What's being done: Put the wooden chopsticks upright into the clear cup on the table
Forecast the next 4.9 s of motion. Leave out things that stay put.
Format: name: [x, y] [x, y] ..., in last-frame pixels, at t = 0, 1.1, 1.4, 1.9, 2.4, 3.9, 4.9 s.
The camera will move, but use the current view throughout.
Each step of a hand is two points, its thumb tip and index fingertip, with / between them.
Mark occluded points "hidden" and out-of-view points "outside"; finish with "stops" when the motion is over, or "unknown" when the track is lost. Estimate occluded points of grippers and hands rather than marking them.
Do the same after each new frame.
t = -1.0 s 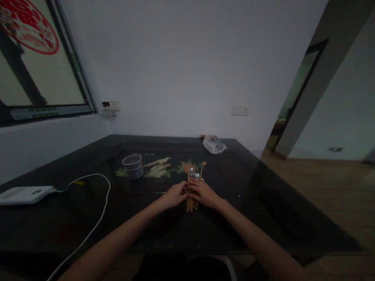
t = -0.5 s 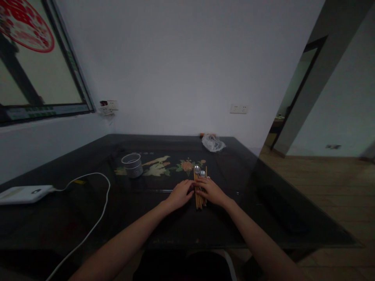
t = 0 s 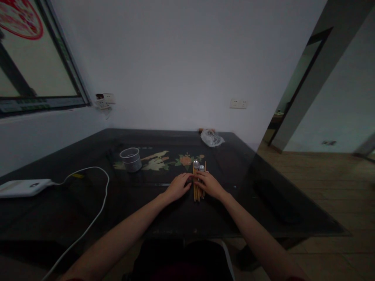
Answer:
left hand: [190, 185]/[194, 177] [192, 187]/[196, 182] [192, 187]/[196, 182] [193, 187]/[196, 182] [192, 187]/[195, 181] [191, 181]/[193, 177] [123, 157]/[120, 152]
right hand: [196, 183]/[193, 177] [198, 182]/[193, 179] [198, 182]/[193, 179] [198, 181]/[194, 179] [198, 183]/[193, 177] [199, 179]/[195, 180] [139, 172]/[142, 157]

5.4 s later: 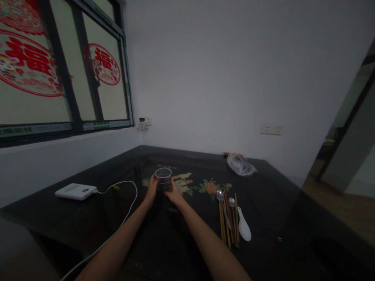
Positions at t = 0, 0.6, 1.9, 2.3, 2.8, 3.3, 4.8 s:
clear plastic cup: [164, 180] [197, 191] [204, 199] stops
left hand: [158, 178]/[158, 173] [196, 196]/[191, 178] [210, 208]/[204, 188] [211, 210]/[205, 188] [211, 210]/[204, 185] [199, 187]/[197, 177] [223, 236]/[223, 233]

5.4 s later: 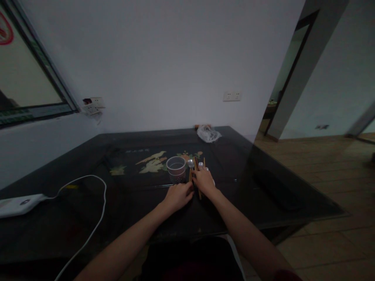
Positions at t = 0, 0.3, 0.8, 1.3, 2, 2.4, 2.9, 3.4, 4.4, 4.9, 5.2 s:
pair of light wooden chopsticks: [190, 180] [190, 179] [188, 176] [187, 174] [188, 177] [189, 177] [191, 167] [192, 157] [189, 163] stops
left hand: [192, 193]/[192, 191] [191, 193]/[191, 191] [192, 193]/[190, 191] [192, 193]/[191, 191] [193, 195]/[191, 193] [193, 194]/[193, 192] [193, 192]/[196, 189] [189, 186]/[193, 184] [189, 182]/[190, 181] stops
right hand: [193, 177]/[192, 173] [193, 178]/[192, 172] [194, 178]/[193, 173] [191, 174]/[190, 174] [187, 167]/[187, 162] [189, 167]/[188, 162] [192, 160]/[194, 155] [189, 157]/[191, 155] [186, 165]/[188, 166] stops

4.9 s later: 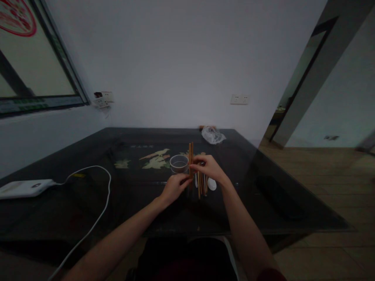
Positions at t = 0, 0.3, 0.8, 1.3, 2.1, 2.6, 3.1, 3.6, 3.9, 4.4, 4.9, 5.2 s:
pair of light wooden chopsticks: [191, 163] [192, 163] [194, 162] [193, 161] [200, 147] [185, 148] [183, 153] stops
left hand: [191, 180]/[194, 180] [192, 180]/[194, 181] [183, 172]/[184, 165] [180, 174]/[168, 154] [183, 177]/[179, 165] stops
right hand: [189, 166]/[190, 167] [190, 167]/[190, 167] [191, 165]/[192, 167] [190, 163]/[192, 165] [202, 140]/[202, 141] [182, 146]/[185, 148] [180, 151]/[182, 153] [179, 151]/[182, 153] [179, 151]/[182, 153] [180, 151]/[181, 153] [179, 149]/[181, 151] [180, 148]/[181, 150]

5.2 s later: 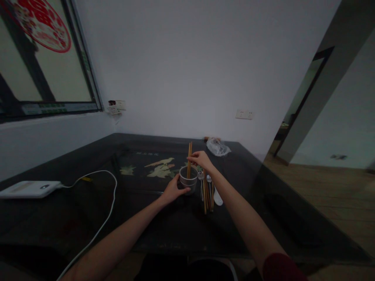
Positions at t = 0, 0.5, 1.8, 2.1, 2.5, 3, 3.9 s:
left hand: [190, 189]/[186, 174] [190, 189]/[186, 174] [190, 189]/[185, 174] [189, 188]/[185, 173] [190, 190]/[185, 173] [184, 183]/[180, 166] [211, 204]/[215, 196]
right hand: [187, 158]/[188, 160] [187, 158]/[189, 161] [213, 169]/[211, 170] [213, 181]/[212, 181] stops

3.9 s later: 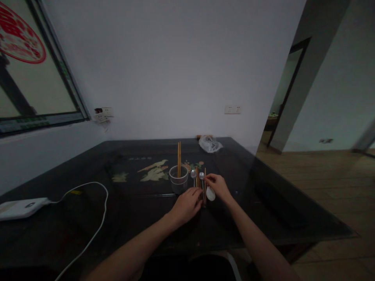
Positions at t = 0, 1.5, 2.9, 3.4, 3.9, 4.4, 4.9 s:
left hand: [202, 198]/[206, 191] [193, 198]/[198, 189] [180, 186]/[177, 172] [180, 185]/[176, 171] [181, 185]/[176, 172] [181, 185]/[175, 170] [174, 173]/[175, 168]

